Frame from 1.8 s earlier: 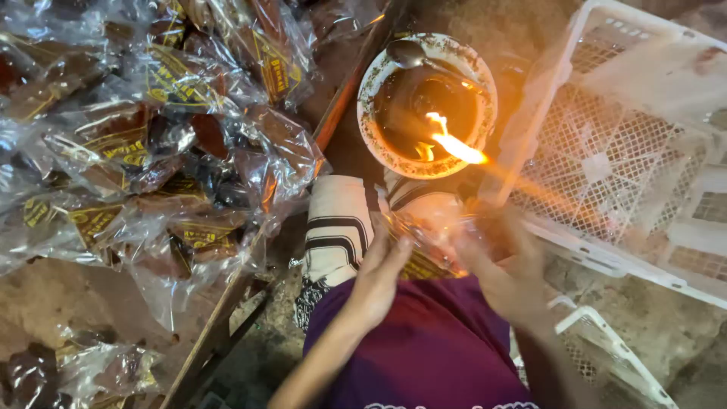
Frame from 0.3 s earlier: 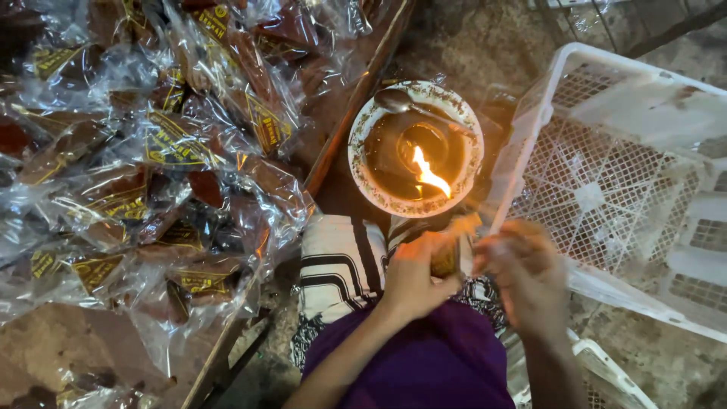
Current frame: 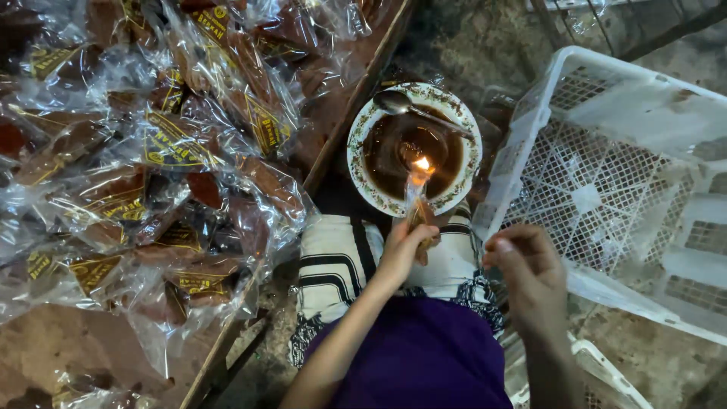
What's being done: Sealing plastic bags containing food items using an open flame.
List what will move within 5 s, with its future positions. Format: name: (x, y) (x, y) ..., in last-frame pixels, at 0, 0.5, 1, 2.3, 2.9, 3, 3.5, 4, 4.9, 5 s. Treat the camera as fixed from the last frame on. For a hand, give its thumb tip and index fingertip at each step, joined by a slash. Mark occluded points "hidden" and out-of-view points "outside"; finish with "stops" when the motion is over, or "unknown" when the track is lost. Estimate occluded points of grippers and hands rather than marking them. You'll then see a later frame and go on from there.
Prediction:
triangular brown food packet in clear plastic: (421, 218) (424, 255) (579, 190) (542, 168) stops
triangular brown food packet in clear plastic: (268, 182) (268, 182) (268, 182) (385, 268) (393, 275) (397, 263) (429, 226) (418, 250) (622, 200) (622, 200)
triangular brown food packet in clear plastic: (248, 225) (248, 225) (248, 225) (248, 225) (248, 225) (248, 225) (248, 225) (248, 225) (387, 283) (393, 287)
left hand: (435, 228)/(431, 234) (427, 257)/(424, 226) (312, 219)/(293, 196) (383, 254)/(373, 235) (367, 238)/(362, 252) (399, 271)/(378, 242) (434, 229)/(440, 229) (435, 268)/(418, 233) (380, 283)/(383, 280) (397, 285)/(401, 273)
right hand: (501, 245)/(496, 238) (434, 262)/(444, 269) (599, 216)/(538, 211) (481, 266)/(471, 218) (424, 269)/(425, 296) (436, 263)/(442, 277) (499, 229)/(498, 216) (435, 264)/(455, 267) (370, 305)/(374, 253) (388, 288)/(386, 279)

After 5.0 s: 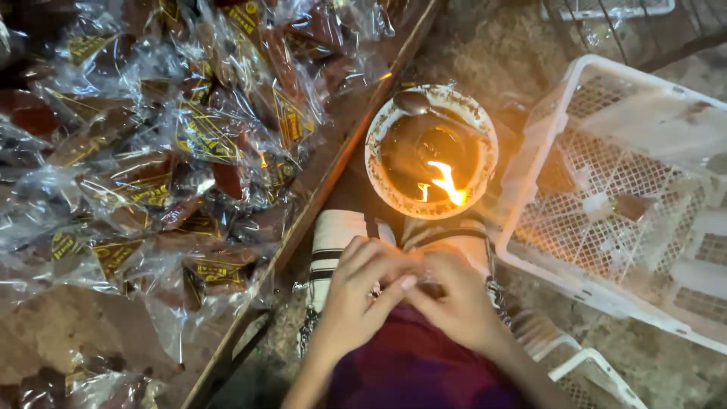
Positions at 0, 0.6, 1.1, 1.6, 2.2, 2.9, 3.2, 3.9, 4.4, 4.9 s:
triangular brown food packet in clear plastic: (406, 282) (444, 294) (468, 378) (442, 300) (410, 266) (442, 229) (440, 271) (553, 211) (568, 198) hidden
triangular brown food packet in clear plastic: (276, 173) (276, 173) (276, 173) (276, 173) (276, 173) (276, 173) (276, 173) (276, 173) (309, 186) (422, 262)
left hand: (413, 277)/(417, 267) (440, 287)/(451, 262) (363, 246)/(382, 239) (447, 301)/(446, 286) (395, 238)/(392, 243) (453, 237)/(455, 236) (451, 296)/(451, 267) (312, 192)/(304, 164) (339, 212)/(326, 188) (408, 257)/(413, 230)
right hand: (401, 283)/(399, 274) (468, 253)/(460, 265) (431, 323)/(435, 332) (468, 262)/(485, 244) (456, 261)/(444, 277) (497, 239)/(494, 240) (446, 252)/(443, 250) (534, 229)/(585, 202) (448, 250)/(451, 223) (446, 245)/(438, 239)

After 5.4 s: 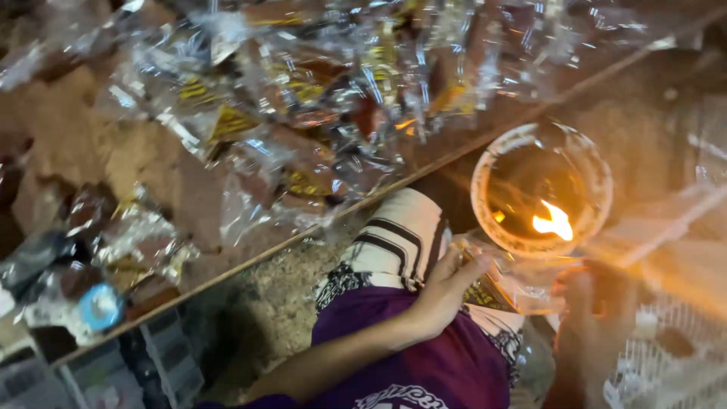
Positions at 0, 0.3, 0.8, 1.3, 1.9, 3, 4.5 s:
triangular brown food packet in clear plastic: (491, 289) (483, 270) (455, 262) (491, 283) (532, 284) (537, 298) (475, 259)
left hand: (486, 258)/(484, 260) (476, 248)/(467, 246) (455, 255)/(439, 224) (497, 307)/(496, 276) (416, 208)/(405, 236) (444, 245)/(459, 218) (458, 246)/(463, 215)
right hand: (578, 272)/(586, 263) (545, 268)/(573, 254) (502, 301)/(506, 294) (514, 278)/(506, 273) (544, 262)/(538, 273) (548, 288)/(537, 282) (535, 242)/(547, 227)

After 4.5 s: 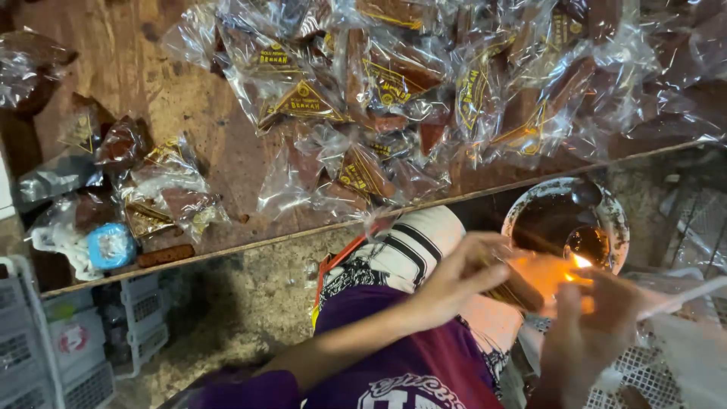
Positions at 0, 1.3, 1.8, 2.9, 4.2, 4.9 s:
triangular brown food packet in clear plastic: (517, 286) (501, 328) (533, 323) hidden hidden hidden
triangular brown food packet in clear plastic: (473, 97) (473, 97) (473, 97) (473, 97) (476, 339) (489, 336)
left hand: (505, 271)/(509, 243) (500, 346)/(504, 311) (552, 327)/(527, 311) (562, 278)/(550, 255) (486, 317)/(472, 320) (490, 314)/(465, 316)
right hand: (572, 284)/(590, 274) (531, 338)/(547, 341) (530, 320)/(526, 324) (613, 347)/(610, 340) (566, 342)/(561, 327) (512, 334)/(515, 339)

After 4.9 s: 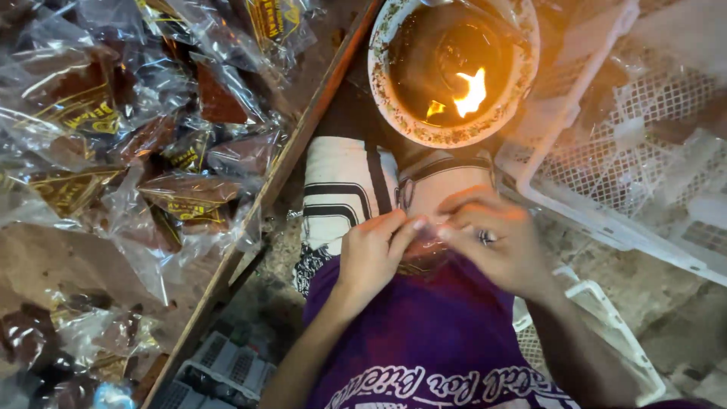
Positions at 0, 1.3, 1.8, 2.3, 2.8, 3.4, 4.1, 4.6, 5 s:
triangular brown food packet in clear plastic: (424, 250) (433, 243) (431, 239) (447, 232) (454, 163) (448, 203) hidden hidden hidden
triangular brown food packet in clear plastic: (220, 97) (220, 97) (220, 97) (220, 97) (220, 97) (220, 97) (240, 110) (415, 216) (409, 210)
left hand: (419, 221)/(402, 239) (423, 235)/(410, 229) (440, 236)/(398, 179) (462, 253)/(454, 223) (473, 175)/(470, 165) (449, 196)/(462, 170) (272, 118)/(220, 98) (395, 198)/(418, 196) (392, 187)/(395, 174)
right hand: (436, 237)/(446, 235) (471, 194)/(486, 176) (468, 229)/(473, 257) (470, 241)/(491, 179) (551, 163)/(550, 166) (451, 197)/(463, 215) (542, 178)/(575, 144) (491, 311)/(471, 179) (460, 199)/(513, 141)

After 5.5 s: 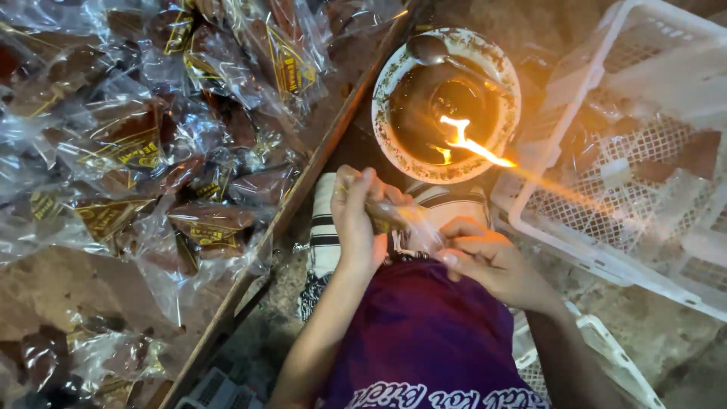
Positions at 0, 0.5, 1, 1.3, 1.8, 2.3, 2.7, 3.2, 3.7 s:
triangular brown food packet in clear plastic: (392, 216) (444, 199) (479, 205) hidden hidden hidden hidden hidden hidden
triangular brown food packet in clear plastic: (291, 66) (291, 66) (291, 66) (282, 51) (444, 261) (418, 260) (410, 263) (436, 248) (424, 263)
left hand: (372, 169)/(361, 189) (424, 204)/(430, 220) (455, 187)/(439, 155) (298, 72)/(265, 42) (436, 260)/(422, 195) (411, 237)/(400, 249) (429, 272)/(417, 228) (450, 273)/(437, 205) (433, 257)/(415, 253)
right hand: (443, 256)/(450, 281) (449, 165)/(455, 180) (459, 204)/(466, 190) (614, 189)/(554, 185) (443, 232)/(435, 226) (517, 225)/(505, 215) (437, 269)/(451, 275) (455, 234)/(467, 256) (438, 266)/(447, 257)

